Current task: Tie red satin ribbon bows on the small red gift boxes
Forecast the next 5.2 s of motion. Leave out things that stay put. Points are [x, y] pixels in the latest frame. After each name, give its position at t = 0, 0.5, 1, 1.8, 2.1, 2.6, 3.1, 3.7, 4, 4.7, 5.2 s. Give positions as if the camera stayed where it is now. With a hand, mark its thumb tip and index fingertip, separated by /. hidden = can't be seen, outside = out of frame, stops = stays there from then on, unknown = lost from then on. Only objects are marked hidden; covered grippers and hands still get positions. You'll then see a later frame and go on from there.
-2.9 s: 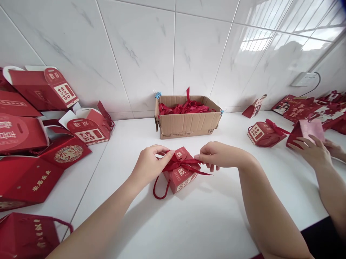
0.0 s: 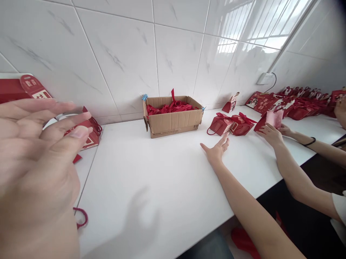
red gift box with gold emblem and cord handle: [25, 250] [25, 250] [25, 250] [126, 168] [135, 157] stops
tapered red gift box with gold characters: hidden outside outside [105, 188] [103, 163] [103, 144] [109, 136] stops
cardboard box of red ribbons: [173, 117] [173, 117] [173, 117] [173, 117] [173, 117] [173, 117] [175, 118] [178, 119] [180, 121] [179, 120] [176, 117]
right hand: [203, 142]/[227, 135] [194, 150]/[202, 135] [195, 152]/[206, 135] [195, 151]/[202, 136] [195, 150]/[201, 136] [190, 136]/[191, 125] unknown

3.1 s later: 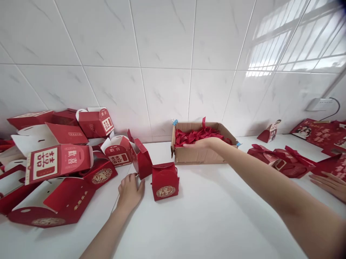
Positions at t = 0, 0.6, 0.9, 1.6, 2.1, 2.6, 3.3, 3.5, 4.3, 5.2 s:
red gift box with gold emblem and cord handle: [165, 181] [165, 181] [165, 181] [165, 181] [165, 181] [165, 181] [165, 181] [165, 181] [165, 181] [177, 190]
red flower-shaped strap: hidden hidden hidden hidden [178, 115] [193, 210] [193, 209] [192, 208] [194, 210] [205, 179]
small gold fastener pin: hidden hidden hidden hidden [178, 111] [192, 205] [193, 206] [191, 205] hidden hidden
left hand: [142, 179]/[138, 176] [149, 163]/[144, 154] [195, 141]/[197, 136] [191, 153]/[191, 150] [181, 120]/[180, 115] [195, 207]/[196, 206] [194, 207]/[195, 205] [194, 205]/[194, 203] [196, 206]/[195, 212] [169, 196]/[155, 180]

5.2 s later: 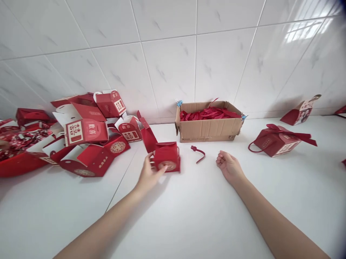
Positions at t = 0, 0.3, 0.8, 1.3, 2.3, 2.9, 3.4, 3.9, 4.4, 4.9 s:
red gift box with gold emblem and cord handle: [167, 158] [176, 144] stops
tapered red gift box with gold characters: [148, 136] [148, 136] [149, 150] [151, 170] [177, 172] [176, 167] [175, 167] [179, 165] [189, 168] [193, 169]
cardboard box of red ribbons: [209, 122] [209, 122] [209, 122] [209, 122] [209, 122] [205, 119] [206, 117] [202, 121] stops
left hand: [166, 165]/[155, 153] [160, 150]/[151, 143] unknown
right hand: [220, 150]/[222, 154] [220, 151]/[222, 154] [215, 161]/[213, 159] [212, 157]/[212, 151] [204, 152]/[200, 144] [209, 129]/[205, 121] [209, 133]/[206, 124] [207, 157]/[198, 136] [206, 157]/[206, 157] [208, 159]/[209, 153]

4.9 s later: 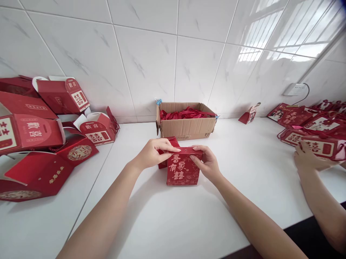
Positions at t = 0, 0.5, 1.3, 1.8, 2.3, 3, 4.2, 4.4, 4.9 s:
tapered red gift box with gold characters: [183, 167] [183, 167] [151, 165] [169, 166] [176, 183] [172, 190] [169, 191] stops
small gold fastener pin: hidden hidden hidden [201, 129] [178, 166] [166, 174] [170, 171] [170, 171] [166, 178]
left hand: [173, 153]/[180, 152] [180, 154]/[183, 151] [148, 149]/[147, 146] [168, 149]/[167, 149] [167, 171]/[172, 172] [161, 173]/[167, 174] [161, 175]/[168, 175] [160, 175]/[168, 175] [157, 175]/[166, 176]
right hand: [192, 157]/[193, 151] [193, 156]/[195, 147] [195, 156]/[194, 157] [204, 129]/[201, 131] [184, 169]/[179, 169] [174, 176]/[165, 180] [176, 172]/[176, 180] [176, 172]/[176, 181] [167, 181]/[167, 183]

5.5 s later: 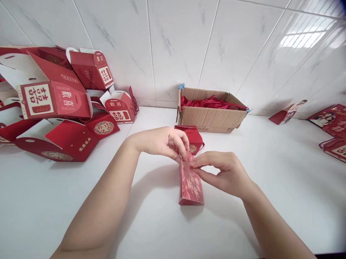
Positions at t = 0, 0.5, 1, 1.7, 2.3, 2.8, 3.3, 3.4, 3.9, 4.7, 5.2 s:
tapered red gift box with gold characters: [191, 181] [194, 181] [193, 181] [188, 182] [189, 182] [194, 179] [201, 169] stops
small gold fastener pin: [190, 165] [193, 166] [193, 167] [195, 166] [196, 162] [197, 166] [206, 161] [206, 161] [205, 160] hidden hidden
left hand: [179, 161]/[190, 164] [188, 162]/[197, 164] [188, 162]/[198, 164] [191, 163]/[200, 163] [191, 163]/[199, 163] [191, 162]/[199, 162] [199, 161]/[202, 163] [199, 160]/[202, 163] [197, 159]/[200, 162] [201, 161]/[204, 166] [200, 156]/[206, 162]
right hand: [197, 171]/[191, 170] [200, 175]/[196, 170] [200, 174]/[195, 172] [202, 173]/[196, 169] [203, 172]/[198, 165] [204, 169]/[198, 166] [203, 170]/[206, 161] [202, 169]/[206, 161] [204, 166]/[205, 160] [205, 166]/[206, 160] [205, 163]/[206, 158]

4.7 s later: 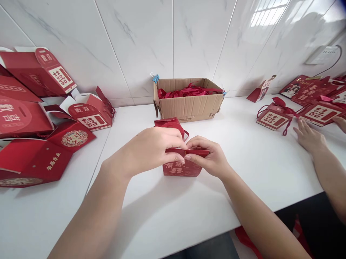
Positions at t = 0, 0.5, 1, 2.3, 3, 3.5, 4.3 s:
tapered red gift box with gold characters: [183, 163] [184, 162] [184, 162] [177, 143] stops
left hand: [180, 154]/[184, 158] [178, 148]/[186, 153] [184, 150]/[181, 155] [172, 129]/[175, 128] [173, 125]/[177, 128] [173, 125]/[175, 130] [173, 127]/[175, 131]
right hand: [185, 158]/[185, 152] [186, 154]/[186, 150] [187, 153]/[187, 148] [177, 132]/[176, 129] [178, 130]/[178, 128] stops

